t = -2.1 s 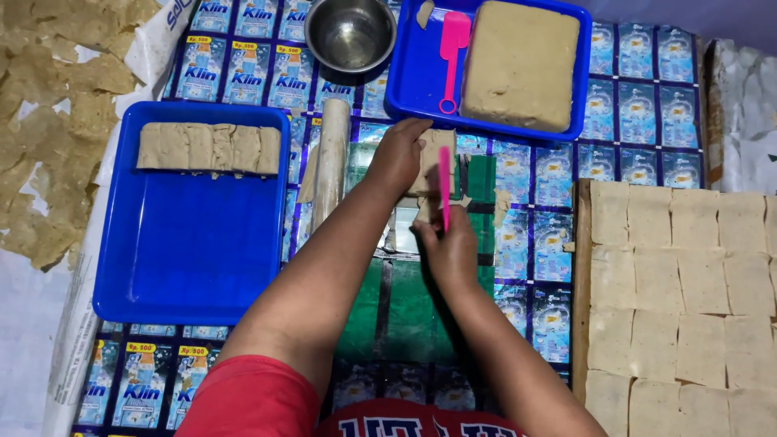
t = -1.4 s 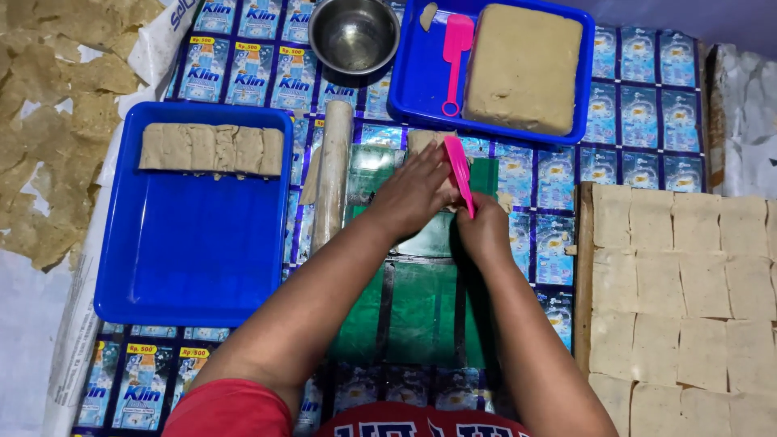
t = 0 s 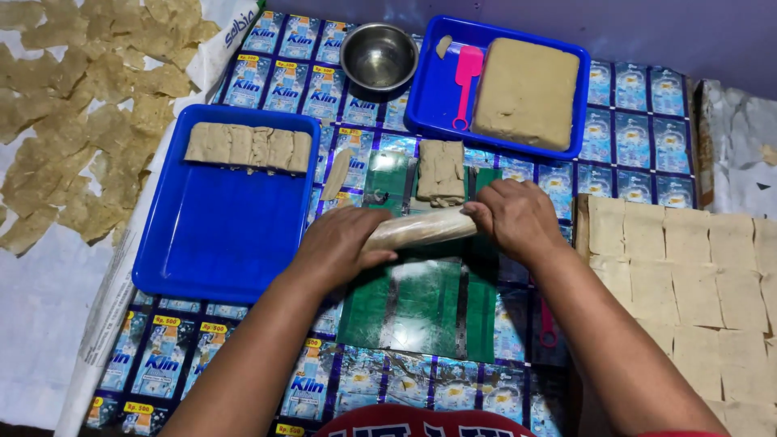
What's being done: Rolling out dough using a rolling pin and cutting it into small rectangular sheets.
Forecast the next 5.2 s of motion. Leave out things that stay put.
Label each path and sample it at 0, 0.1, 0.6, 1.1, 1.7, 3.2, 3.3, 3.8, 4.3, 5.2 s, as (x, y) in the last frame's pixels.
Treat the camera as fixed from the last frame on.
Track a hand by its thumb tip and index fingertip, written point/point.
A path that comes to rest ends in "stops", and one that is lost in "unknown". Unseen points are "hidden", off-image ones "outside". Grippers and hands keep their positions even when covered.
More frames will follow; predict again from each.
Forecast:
wooden rolling pin: (415, 229) (430, 206) (444, 186) (439, 194) (435, 189) (421, 211) (419, 210) (422, 219) (426, 240) (474, 262)
small piece of beige dough: (441, 172) (441, 172) (441, 172) (441, 172) (438, 167) (428, 191) (428, 189) (430, 191) (436, 196) (434, 187)
left hand: (387, 258)/(389, 217) (409, 225)/(403, 192) (412, 148)/(402, 157) (405, 153)/(398, 164) (407, 146)/(397, 140) (383, 166)/(380, 142) (383, 160)/(378, 138) (381, 187)/(381, 160) (393, 219)/(386, 191) (494, 201)/(493, 175)
right hand: (465, 208)/(486, 206) (477, 181)/(494, 192) (488, 167)/(494, 175) (483, 177)/(485, 187) (483, 167)/(492, 151) (464, 178)/(463, 139) (462, 169)/(461, 133) (459, 193)/(469, 159) (462, 268)/(461, 233) (494, 312)/(510, 292)

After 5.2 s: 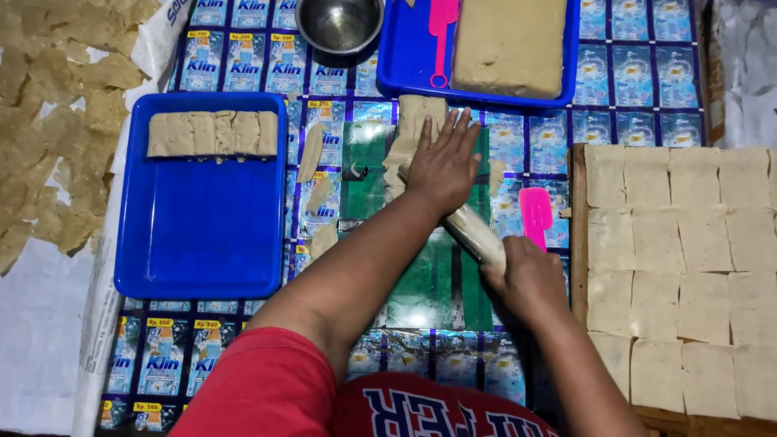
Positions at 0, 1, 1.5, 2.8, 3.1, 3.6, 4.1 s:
wooden rolling pin: (464, 223) (396, 189) (392, 194) (393, 211) (411, 231) (407, 238) (375, 238)
left hand: (478, 156)/(476, 126) (356, 158)/(350, 166) (347, 168)/(343, 147) (363, 206)/(355, 177) (371, 245)/(353, 210) (373, 247)/(352, 214) (369, 251)/(351, 212)
right hand: (489, 273)/(505, 251) (432, 163)/(443, 172) (432, 170)/(435, 133) (426, 206)/(444, 167) (503, 208)/(500, 195) (531, 197)/(540, 194) (385, 207)/(392, 202)

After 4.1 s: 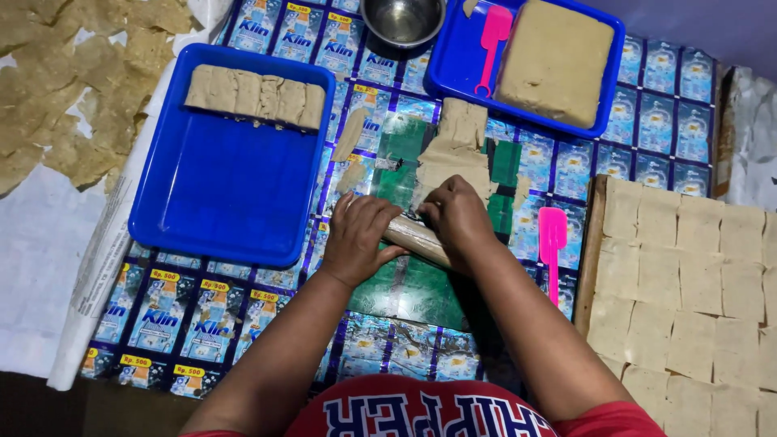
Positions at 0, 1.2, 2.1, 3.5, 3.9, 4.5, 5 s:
wooden rolling pin: (416, 239) (439, 196) (440, 182) (445, 167) (441, 185) (442, 162) (441, 183)
left hand: (405, 251)/(400, 210) (417, 164)/(410, 140) (397, 150)/(392, 151) (403, 122)/(402, 110) (404, 164)/(398, 146) (405, 115)/(396, 83) (405, 167)/(399, 140)
right hand: (424, 210)/(432, 207) (478, 155)/(496, 126) (492, 163)/(503, 130) (495, 138)/(514, 102) (484, 186)/(507, 160) (492, 136)/(511, 95) (479, 183)/(510, 154)

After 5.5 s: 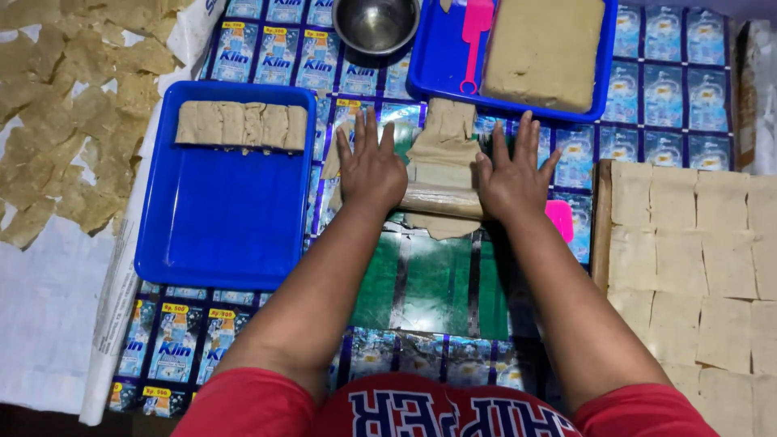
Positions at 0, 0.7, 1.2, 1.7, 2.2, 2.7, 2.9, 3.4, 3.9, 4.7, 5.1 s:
wooden rolling pin: (438, 202) (431, 223) (430, 220) (432, 214) (435, 193) (424, 215) (380, 174) (356, 176) stops
pink plastic spatula: (560, 225) (560, 225) (560, 225) (560, 225) (560, 225) (563, 237) (561, 235) (570, 215) (555, 195) (488, 177) (576, 227)
left hand: (394, 154)/(389, 125) (385, 194)/(383, 158) (387, 197)/(381, 164) (397, 180)/(390, 149) (405, 143)/(391, 111) (382, 245)/(367, 218) (369, 244)/(340, 212) (355, 234)/(338, 210) stops
right hand: (480, 154)/(499, 125) (476, 201)/(485, 164) (477, 200)/(486, 164) (473, 197)/(482, 160) (472, 158)/(491, 125) (546, 234)/(582, 233) (546, 240)/(579, 232) (523, 209)/(530, 203) (503, 186)/(512, 187) (446, 182)/(452, 172) (526, 224)/(530, 221)

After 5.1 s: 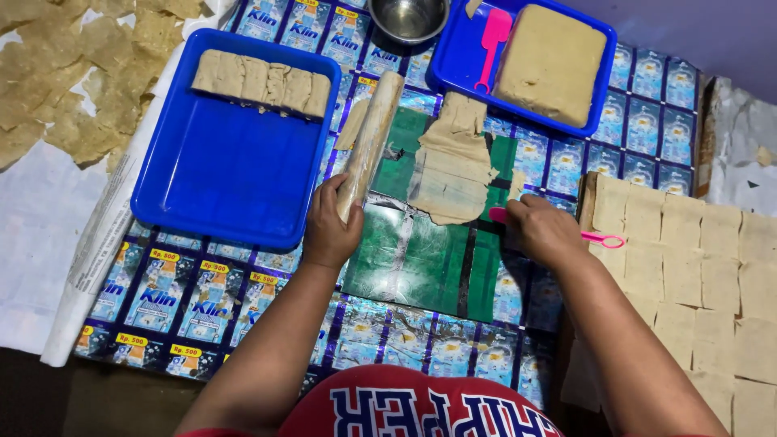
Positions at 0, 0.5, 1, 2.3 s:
pink plastic spatula: (556, 228) (526, 221) (470, 209) (478, 244)
right hand: (513, 222)/(516, 220) (483, 215)/(487, 214) (428, 209)/(435, 202) (479, 211)/(489, 213)

